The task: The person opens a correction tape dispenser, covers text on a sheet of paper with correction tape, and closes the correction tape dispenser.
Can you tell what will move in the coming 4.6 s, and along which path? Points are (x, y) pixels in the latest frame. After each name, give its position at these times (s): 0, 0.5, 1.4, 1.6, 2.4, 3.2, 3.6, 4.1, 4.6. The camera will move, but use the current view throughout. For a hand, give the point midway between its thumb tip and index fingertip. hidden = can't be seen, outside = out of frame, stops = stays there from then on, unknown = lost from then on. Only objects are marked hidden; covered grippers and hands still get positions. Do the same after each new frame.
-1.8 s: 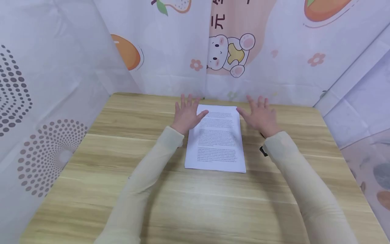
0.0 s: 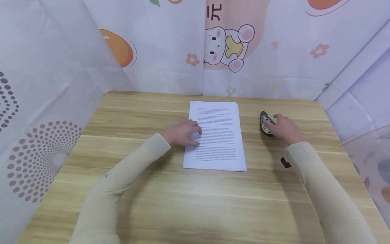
green and gray correction tape dispenser: (267, 124) (267, 124) (267, 123) (267, 123) (267, 122) (269, 120) (266, 120) (262, 120) (256, 119)
small dark dispenser cap: (263, 114) (263, 114) (263, 113) (263, 113) (260, 112) (259, 111) (255, 112) (251, 113) (243, 113)
right hand: (270, 118) (271, 121) (270, 129) (269, 129) (270, 121) (273, 114) (271, 115) (267, 114) (260, 114)

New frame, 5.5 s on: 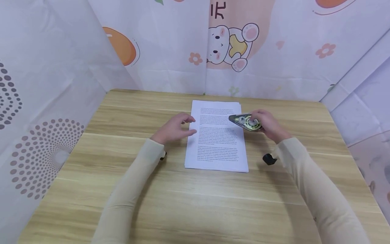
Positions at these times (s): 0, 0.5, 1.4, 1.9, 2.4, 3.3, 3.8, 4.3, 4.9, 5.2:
green and gray correction tape dispenser: (246, 122) (240, 124) (230, 126) (228, 125) stops
small dark dispenser cap: (232, 118) (226, 120) (216, 123) (213, 123) (212, 124) stops
left hand: (193, 127) (196, 124) (207, 124) (212, 124) (213, 126) (214, 125) (213, 126) (213, 123) (212, 125) (211, 126)
right hand: (250, 117) (243, 118) (232, 121) (230, 120) (229, 122) (228, 119) stops

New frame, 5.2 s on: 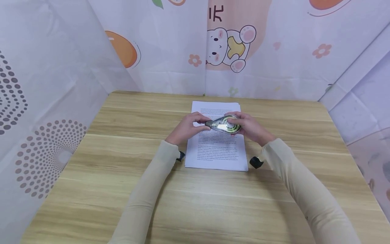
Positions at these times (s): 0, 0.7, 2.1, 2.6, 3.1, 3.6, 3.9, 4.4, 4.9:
green and gray correction tape dispenser: (225, 124) (225, 122) (236, 123) (238, 124) (241, 125) stops
small dark dispenser cap: (208, 123) (203, 120) (164, 121) (156, 124) (155, 127) stops
left hand: (210, 126) (204, 122) (163, 122) (155, 125) (152, 127) (151, 128) (150, 129) (147, 128) (156, 122)
right hand: (225, 118) (225, 115) (237, 116) (239, 117) (243, 118) stops

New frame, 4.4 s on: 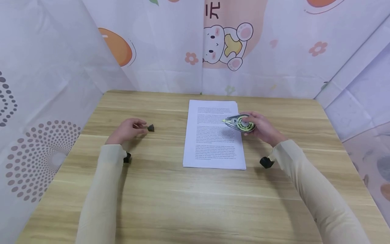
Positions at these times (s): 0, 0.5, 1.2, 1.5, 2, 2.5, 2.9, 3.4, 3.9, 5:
green and gray correction tape dispenser: (240, 123) (241, 123) (241, 124) (240, 125) (239, 126) (238, 127) (237, 128) (235, 130) (232, 132) (225, 136)
left hand: (144, 128) (153, 121) (183, 131) (192, 140) (195, 146) stops
right hand: (240, 116) (241, 117) (241, 118) (240, 119) (239, 121) (239, 123) (237, 125) (235, 127) (231, 130) (223, 134)

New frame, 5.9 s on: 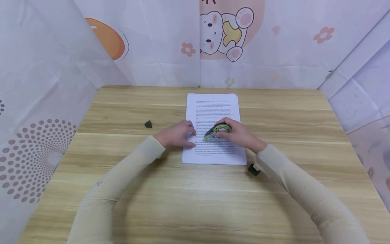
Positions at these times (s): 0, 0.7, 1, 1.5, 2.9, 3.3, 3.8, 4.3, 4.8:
green and gray correction tape dispenser: (218, 132) (221, 132) (224, 132) (224, 134) (221, 134) (225, 134) (229, 134) (234, 133) (235, 134)
right hand: (215, 131) (218, 132) (221, 132) (220, 132) (218, 133) (222, 133) (227, 134) (233, 133) (234, 134)

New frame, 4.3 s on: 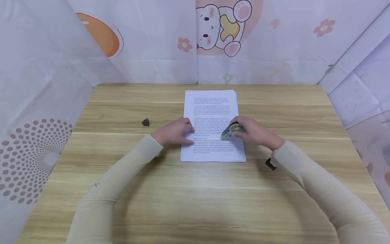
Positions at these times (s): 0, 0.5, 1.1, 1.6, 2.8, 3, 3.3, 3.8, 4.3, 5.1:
green and gray correction tape dispenser: (233, 131) (234, 131) (236, 132) (239, 127) (237, 114) (235, 114) (233, 114) (229, 117) (225, 118) (226, 119)
left hand: (191, 139) (191, 139) (191, 139) (192, 135) (193, 126) stops
right hand: (231, 131) (233, 131) (235, 131) (237, 127) (235, 112) (234, 112) (232, 113) (228, 115) (223, 116) (224, 117)

